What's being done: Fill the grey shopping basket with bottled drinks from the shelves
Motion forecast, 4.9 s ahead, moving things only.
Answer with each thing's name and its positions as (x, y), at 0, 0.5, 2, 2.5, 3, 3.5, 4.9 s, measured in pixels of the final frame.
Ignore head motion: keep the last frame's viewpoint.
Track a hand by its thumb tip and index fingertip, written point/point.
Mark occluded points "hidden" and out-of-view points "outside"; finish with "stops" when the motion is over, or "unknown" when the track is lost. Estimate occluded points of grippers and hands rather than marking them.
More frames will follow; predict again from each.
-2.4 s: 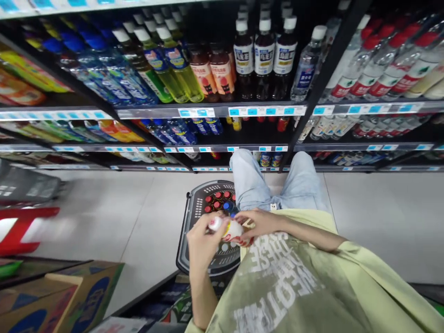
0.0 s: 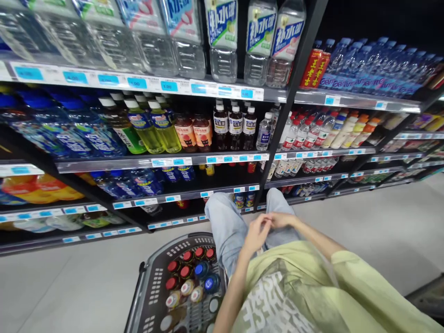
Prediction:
peach-labelled tea bottle with black cap: (203, 131) (203, 131) (203, 131) (203, 131) (203, 131) (203, 136) (279, 221)
left hand: (266, 223)/(268, 222) (269, 231)/(269, 236) (272, 234)/(271, 239) (271, 234)/(270, 241) unknown
right hand: (261, 231)/(262, 227) (262, 147)/(261, 135) (244, 119)/(248, 109) (228, 119)/(228, 104) (194, 137)/(190, 115) (196, 141)/(194, 121) (282, 211)/(286, 207)

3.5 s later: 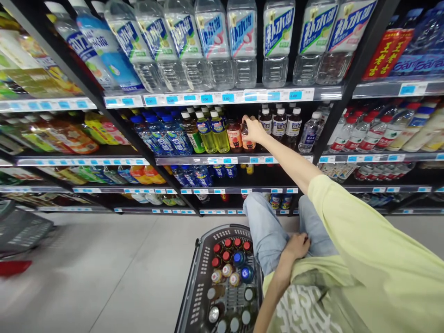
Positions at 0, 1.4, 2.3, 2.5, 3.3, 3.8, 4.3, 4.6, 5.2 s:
peach-labelled tea bottle with black cap: (248, 136) (323, 227) (316, 222) (316, 222) (317, 223) (318, 222) (318, 221) (318, 223) (322, 225)
left hand: (311, 242)/(308, 244) (323, 250)/(312, 225) (312, 237)/(304, 220) (312, 236)/(303, 218) (319, 237)/(302, 215) (309, 234)/(301, 215) (309, 227)/(298, 213) (302, 220)/(299, 217) (316, 227)/(310, 224)
right hand: (243, 141)/(242, 123) (327, 217)/(331, 214) (332, 209)/(331, 212) (331, 209)/(331, 212) (331, 211)/(331, 216) (330, 211)/(331, 215) (332, 211)/(331, 213) (331, 212)/(330, 215) (338, 210)/(340, 220)

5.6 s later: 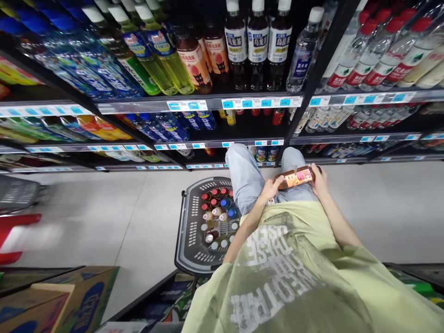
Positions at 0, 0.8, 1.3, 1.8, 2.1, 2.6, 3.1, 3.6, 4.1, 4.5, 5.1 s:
peach-labelled tea bottle with black cap: (296, 178) (297, 177) (295, 176) (293, 179) (284, 190) (246, 208) (211, 222) (208, 231) (209, 227) (209, 225) (205, 223)
left hand: (283, 175)/(282, 190) (284, 176)/(281, 190) (279, 175)/(281, 174) (289, 188)/(282, 170) (290, 196)/(287, 178) (253, 217)/(244, 209) (209, 227)/(200, 226) (212, 236)/(210, 229) (214, 226)/(216, 219) (216, 224)/(218, 219) (213, 217)/(215, 216)
right hand: (311, 163)/(311, 169) (311, 163)/(312, 168) (309, 164)/(310, 167) (307, 167)/(313, 172) (280, 188)/(288, 187) (263, 211)/(257, 206) (266, 210)/(263, 211) (265, 210)/(263, 212) (264, 209)/(263, 210) stops

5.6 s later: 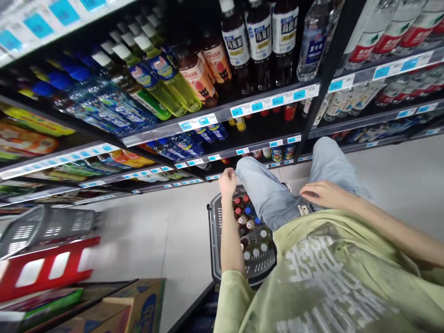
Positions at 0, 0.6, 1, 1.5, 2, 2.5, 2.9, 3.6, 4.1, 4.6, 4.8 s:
peach-labelled tea bottle with black cap: (198, 80) (198, 80) (196, 77) (195, 85) (279, 141) (323, 190) (299, 182) (297, 178) stops
left hand: (232, 173)/(234, 170) (249, 158)/(252, 157) (197, 72)/(188, 56) (198, 67)/(189, 64) (273, 114)/(274, 123) (334, 157)/(326, 168) (289, 166)/(285, 170) (289, 165)/(284, 164) (288, 164)/(282, 163) stops
right hand: (302, 194)/(300, 197) (303, 181)/(299, 185) (298, 182)/(295, 186) (300, 181)/(297, 183) (305, 182)/(301, 166) (328, 216)/(309, 200) (312, 199)/(308, 191) (312, 198)/(312, 179) (313, 199)/(313, 179) (313, 189)/(309, 181) (315, 176)/(313, 190)

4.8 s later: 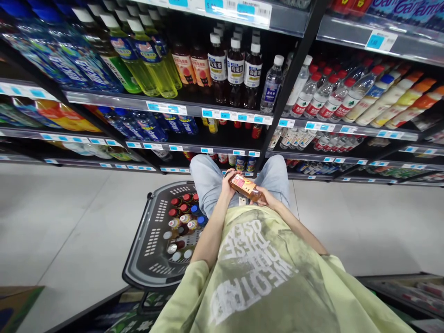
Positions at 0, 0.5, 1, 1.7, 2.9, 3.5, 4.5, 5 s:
peach-labelled tea bottle with black cap: (245, 187) (242, 186) (243, 185) (243, 186) (238, 177) (244, 172) (269, 152) (276, 147)
left hand: (235, 172)/(232, 170) (233, 171)/(230, 168) (235, 171)/(232, 168) (235, 171)/(232, 168) (226, 169)/(224, 170) (231, 159)/(228, 162) (337, 252)/(328, 256) (311, 265)/(311, 267)
right hand: (254, 187)/(250, 198) (250, 187)/(247, 193) (245, 200)/(247, 192) (246, 204)/(248, 184) (248, 169)/(244, 176) (251, 177)/(249, 177) (268, 170)/(264, 150) (278, 158)/(265, 151)

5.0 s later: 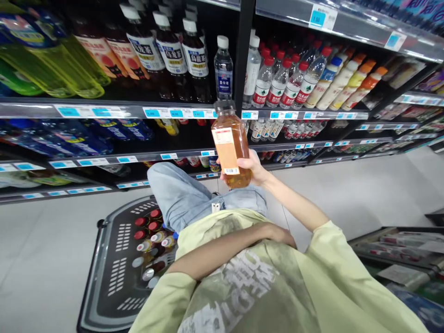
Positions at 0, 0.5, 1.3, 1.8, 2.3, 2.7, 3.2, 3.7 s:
peach-labelled tea bottle with black cap: (231, 148) (250, 169) (228, 202) (179, 236) (137, 272) (152, 277) (155, 275) hidden
left hand: (291, 259)/(291, 262) (231, 172)/(244, 174) (218, 173)/(228, 182) (153, 229)/(149, 232) (129, 268)/(123, 273) (158, 276)/(153, 274) (156, 274)/(153, 272) unknown
right hand: (232, 161)/(222, 153) (254, 166)/(231, 167) (232, 199)/(219, 206) (195, 245)/(194, 219) (194, 235)/(198, 227) (191, 230)/(199, 225) (188, 229)/(199, 224) (188, 226)/(198, 222)

